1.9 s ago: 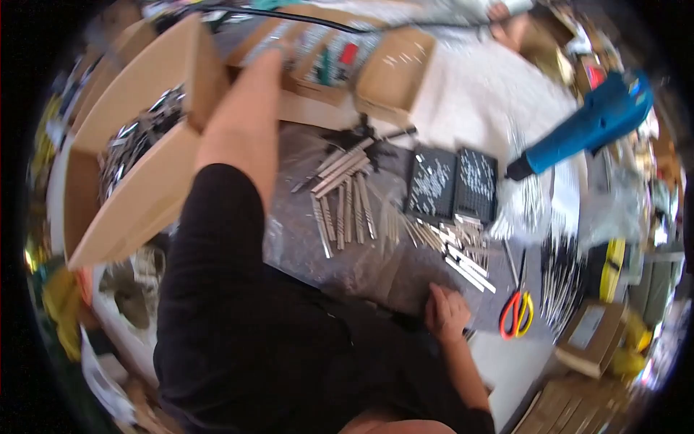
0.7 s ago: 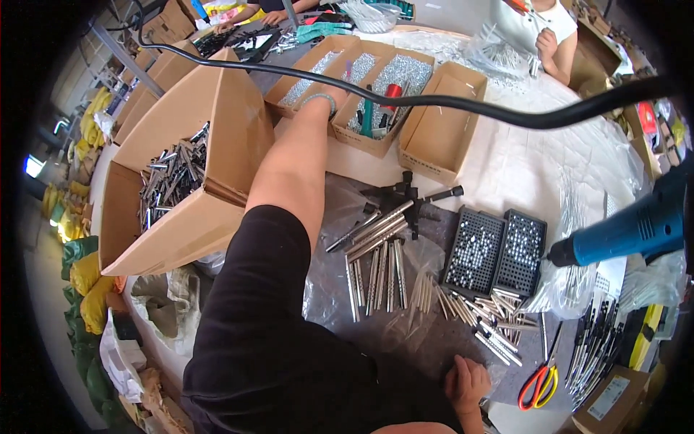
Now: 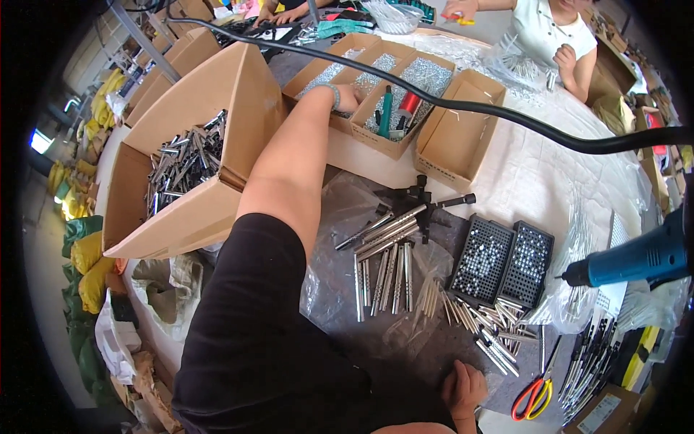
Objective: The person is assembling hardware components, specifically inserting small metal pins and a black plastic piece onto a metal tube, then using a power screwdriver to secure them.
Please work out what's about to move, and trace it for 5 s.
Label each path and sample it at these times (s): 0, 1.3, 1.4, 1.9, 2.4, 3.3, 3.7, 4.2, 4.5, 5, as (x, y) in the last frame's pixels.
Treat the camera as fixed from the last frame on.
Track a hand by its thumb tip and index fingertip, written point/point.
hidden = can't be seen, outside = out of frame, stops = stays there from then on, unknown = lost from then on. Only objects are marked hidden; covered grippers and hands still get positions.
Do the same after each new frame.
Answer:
handful of small silver screws: hidden (347, 81) (337, 74) (504, 231) (525, 265) hidden hidden hidden hidden hidden
left hand: (360, 114)/(362, 108) (331, 65)/(337, 64) (330, 67)/(336, 63) (519, 229)/(524, 218) (530, 258)/(540, 247) (505, 279)/(502, 275) (506, 281)/(502, 276) (515, 278)/(523, 253) (508, 279)/(515, 255) (322, 72)/(316, 72)
right hand: (456, 374)/(459, 361) (452, 373)/(459, 360) (449, 369)/(455, 356) (448, 364)/(455, 356) (450, 361)/(457, 355) (450, 362)/(457, 357) (451, 363)/(457, 357) (449, 363)/(458, 355) (451, 363)/(457, 354) (453, 366)/(459, 356)

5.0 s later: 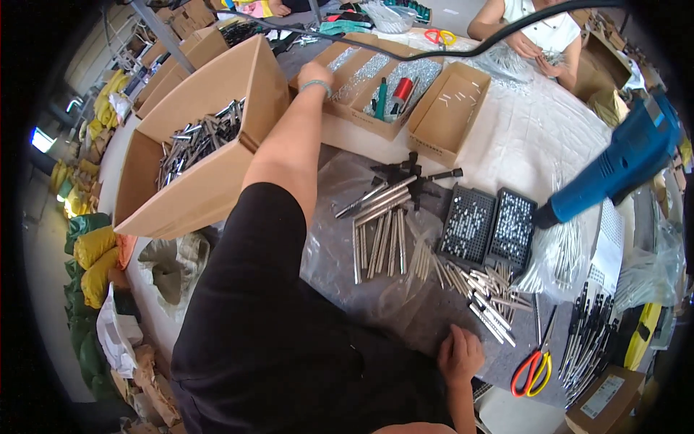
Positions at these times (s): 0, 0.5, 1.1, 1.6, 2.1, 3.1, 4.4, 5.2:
handful of small silver screws: hidden hidden hidden (326, 79) (357, 73) (463, 236) hidden hidden
left hand: (325, 70)/(319, 70) (331, 85)/(327, 91) (317, 82)/(311, 81) (301, 74)/(306, 68) (340, 72)/(350, 65) (470, 244)/(472, 236) (444, 245)/(445, 245) (452, 246)/(450, 242)

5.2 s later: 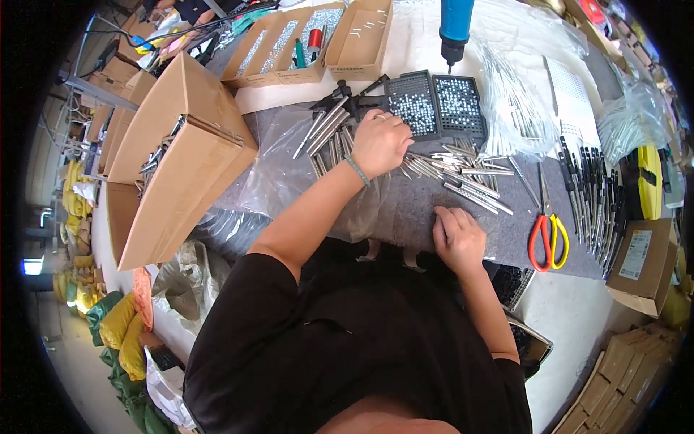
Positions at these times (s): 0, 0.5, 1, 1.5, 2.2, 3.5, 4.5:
left hand: (408, 141)/(404, 138) (427, 149)/(422, 115) (423, 165)/(417, 123) (410, 164)/(399, 121) (376, 224)/(374, 190) (349, 205)/(343, 181) (348, 204)/(344, 181)
right hand: (439, 221)/(440, 210) (439, 222)/(440, 210) (437, 222)/(439, 210) (438, 222)/(440, 211) (428, 118)/(452, 98) (469, 138)/(469, 138) (467, 140)/(465, 135)

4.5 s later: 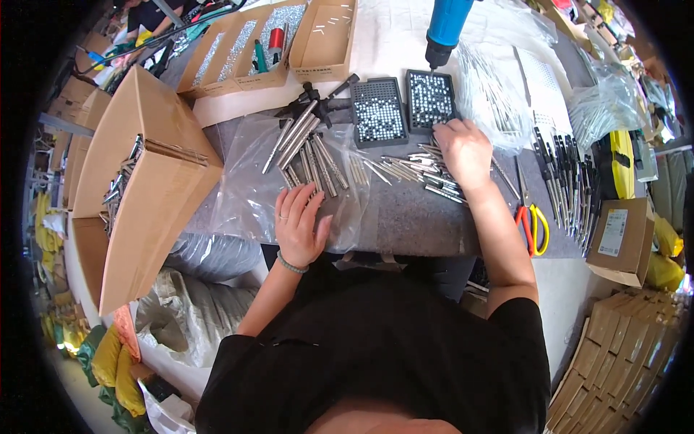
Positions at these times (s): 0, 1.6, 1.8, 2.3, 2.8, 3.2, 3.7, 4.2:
metal tube with black end: hidden hidden hidden hidden hidden (341, 181) (358, 198) (369, 204)
left hand: (326, 215)/(320, 192) (326, 213)/(320, 192) (327, 212)/(319, 191) (325, 211)/(318, 190) (276, 167)/(275, 159) (341, 159)/(348, 161) (358, 204)/(365, 190) (370, 190)/(349, 194)
right hand: (442, 137)/(440, 132) (453, 122)/(448, 115) (446, 122)/(438, 112) (444, 130)/(430, 116) (344, 181)/(343, 172) (358, 191)/(360, 177) (480, 111)/(488, 103) (496, 101)/(498, 97)

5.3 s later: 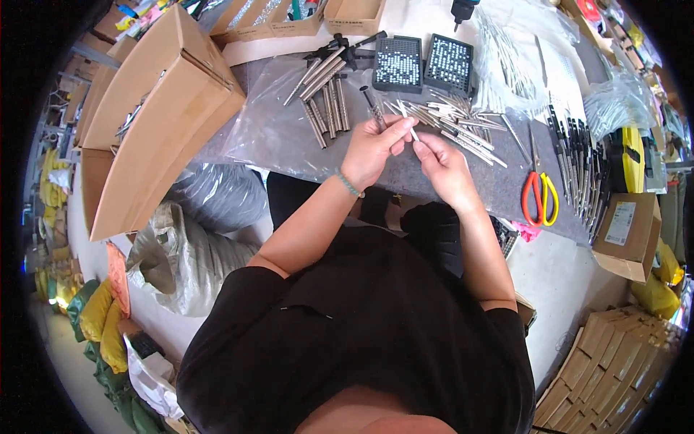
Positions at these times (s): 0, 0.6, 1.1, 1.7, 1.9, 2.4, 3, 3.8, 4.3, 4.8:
metal tube with black end: (375, 113) (362, 121) (352, 115) (357, 113) (370, 122) (390, 134) (397, 137) (407, 135) (400, 138) (393, 136)
thin metal rod: (411, 130) (407, 136) (402, 146) (400, 149) (409, 145) hidden hidden hidden (352, 122) (340, 118)
left hand: (407, 123)/(416, 122) (395, 126)/(406, 124) (354, 109)/(378, 102) (365, 110)/(392, 104) (378, 122)/(396, 121) (400, 134)/(405, 133) (408, 137)/(416, 135) (354, 104)/(381, 107) (378, 126)/(383, 111) (375, 126)/(389, 123)
right hand: (415, 149)/(412, 145) (414, 148)/(415, 143) (421, 168)/(423, 162) (415, 165)/(418, 160) (414, 155)/(418, 150) (416, 162)/(426, 124) (419, 160)/(430, 138) (420, 155)/(425, 144) (427, 161)/(438, 133) (428, 161)/(433, 150)

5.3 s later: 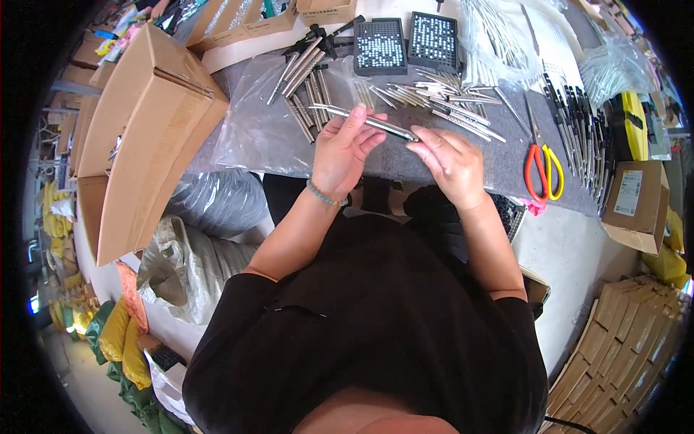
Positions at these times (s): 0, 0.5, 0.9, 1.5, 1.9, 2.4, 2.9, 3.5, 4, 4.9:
metal tube with black end: (374, 124) (371, 124) (371, 127) (382, 121) (388, 129) (384, 137) (388, 134) (388, 135) (392, 129) (394, 135)
thin metal rod: (319, 106) (312, 107) (309, 109) (329, 112) (332, 121) (337, 136) (337, 133) (332, 134) (335, 128) (339, 137)
short metal pin: hidden hidden hidden hidden hidden hidden (439, 139) (423, 135) (425, 129) hidden
left hand: (355, 109)/(368, 113) (356, 111)/(367, 114) (357, 117)/(367, 116) (398, 149)/(394, 131) (404, 140)/(410, 125) (404, 146)/(407, 133) (406, 143)/(409, 129) (403, 143)/(407, 130) (404, 138)/(420, 125) (404, 146)/(421, 134)
right hand: (408, 151)/(415, 131) (407, 150)/(411, 130) (406, 154)/(411, 138) (416, 141)/(419, 127) (422, 141)/(427, 127) (392, 105)/(401, 105) (455, 148)/(455, 144) (428, 143)/(429, 128) (442, 121)/(445, 107) outside

